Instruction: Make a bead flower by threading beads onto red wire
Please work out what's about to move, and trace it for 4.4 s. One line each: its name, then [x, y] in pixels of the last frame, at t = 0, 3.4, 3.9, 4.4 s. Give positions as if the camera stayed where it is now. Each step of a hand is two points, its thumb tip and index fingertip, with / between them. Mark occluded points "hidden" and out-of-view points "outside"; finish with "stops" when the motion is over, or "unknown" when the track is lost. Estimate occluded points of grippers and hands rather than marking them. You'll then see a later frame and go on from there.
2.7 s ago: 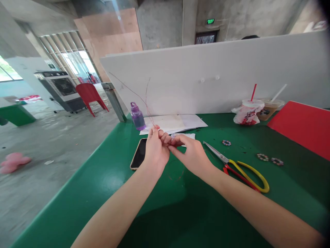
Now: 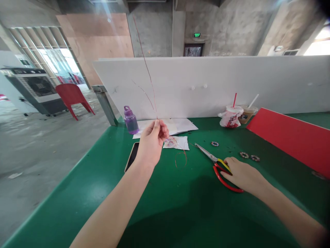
long red wire: [157, 117] [166, 123] stops
scissors with red and yellow handles: [217, 162] hidden hidden [198, 146]
left hand: [161, 121]/[164, 126] [168, 127]/[172, 133] stops

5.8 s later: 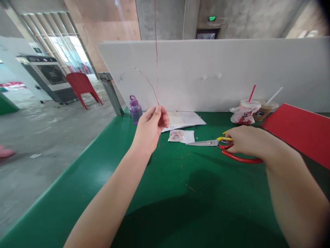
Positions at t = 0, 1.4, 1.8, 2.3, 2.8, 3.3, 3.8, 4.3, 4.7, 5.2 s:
long red wire: [158, 104] [163, 105] [157, 102] [150, 99] [165, 107] [188, 123] [200, 140] [200, 157] [198, 162] [199, 160]
scissors with red and yellow handles: [218, 143] [212, 154] stops
short red wire piece: [192, 189] [183, 170] [198, 108] hidden hidden hidden [241, 150] stops
left hand: [162, 109]/[167, 114] [166, 109]/[171, 116] [159, 105]/[164, 111] [153, 103]/[158, 108] [167, 111]/[172, 116] [189, 128]/[192, 136] [203, 145]/[204, 153] [201, 165]/[201, 175] [199, 173]/[203, 181] [201, 161]/[204, 168]
right hand: [231, 146]/[234, 147] [191, 154]/[194, 157] [212, 120]/[211, 125] [228, 121]/[228, 119] unknown

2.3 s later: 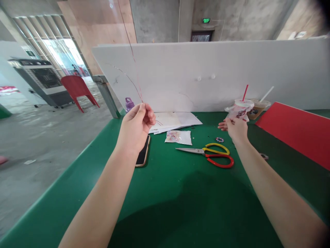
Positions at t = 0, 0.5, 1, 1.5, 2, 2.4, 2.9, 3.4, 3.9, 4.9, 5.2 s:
long red wire: [142, 101] [158, 109] [181, 124] [194, 140] [194, 156] [192, 162] [193, 160] [190, 163] [189, 168] [190, 167] [192, 166]
left hand: [147, 105]/[151, 110] [160, 112]/[165, 118] [183, 129]/[186, 136] [197, 145]/[198, 152] [196, 164]/[195, 174] [193, 172]/[197, 180] [195, 160]/[198, 167] [192, 166]/[192, 176] [190, 176]/[194, 185] [190, 180]/[194, 190] [192, 182]/[194, 191]

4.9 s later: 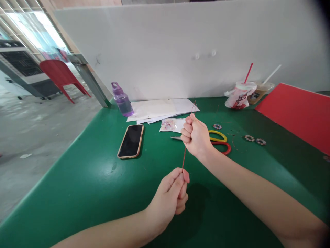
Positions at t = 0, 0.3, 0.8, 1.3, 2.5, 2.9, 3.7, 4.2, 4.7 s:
left hand: [184, 173]/[187, 183] [186, 175]/[188, 185] [186, 175]/[190, 183] [184, 170]/[193, 171] [188, 175]/[191, 180] [188, 174]/[191, 179] [189, 176]/[192, 180] [188, 177]/[192, 179] [185, 174]/[190, 182]
right hand: [192, 114]/[191, 123] [195, 113]/[195, 121] [193, 111]/[195, 119] [192, 111]/[193, 119] [187, 113]/[183, 120] [183, 117]/[181, 123] [188, 114]/[186, 120] [189, 112]/[187, 120] [192, 111]/[183, 116]

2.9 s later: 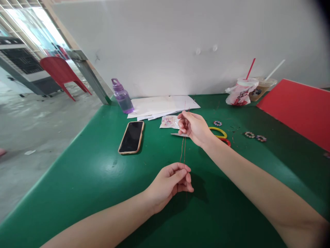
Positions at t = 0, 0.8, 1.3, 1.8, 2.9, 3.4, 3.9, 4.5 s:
long red wire: [184, 150] [185, 151] [187, 150] [187, 151] [187, 153] [187, 154] [189, 156] [193, 146]
left hand: [187, 168]/[190, 172] [187, 170]/[190, 173] [187, 171]/[190, 173] [184, 168]/[189, 176] [188, 170]/[191, 175] [190, 171]/[191, 178] [191, 178]/[197, 185] [179, 163]/[185, 165]
right hand: [183, 112]/[181, 118] [187, 109]/[185, 115] [188, 108]/[186, 115] [192, 106]/[182, 111] [191, 112]/[187, 112] [190, 114]/[187, 114] [186, 114]/[183, 114] [201, 95]/[198, 97]

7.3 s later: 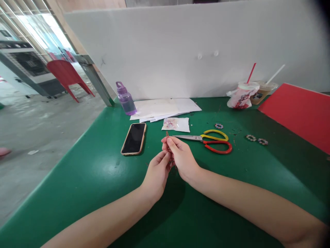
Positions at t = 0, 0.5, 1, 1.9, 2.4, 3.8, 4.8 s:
long red wire: [170, 148] [170, 147] [168, 148] [168, 147] [168, 147] [176, 155] [181, 157]
left hand: [172, 151]/[175, 152] [170, 149]/[173, 153] [170, 149]/[173, 154] [173, 151]/[175, 154] [173, 150]/[172, 155] [179, 156]/[182, 169] [181, 163]/[182, 179]
right hand: [169, 139]/[164, 144] [168, 137]/[161, 137] [166, 139]/[162, 146] [167, 140]/[161, 140] [166, 139]/[164, 145] [171, 132]/[168, 134] [179, 126]/[174, 127]

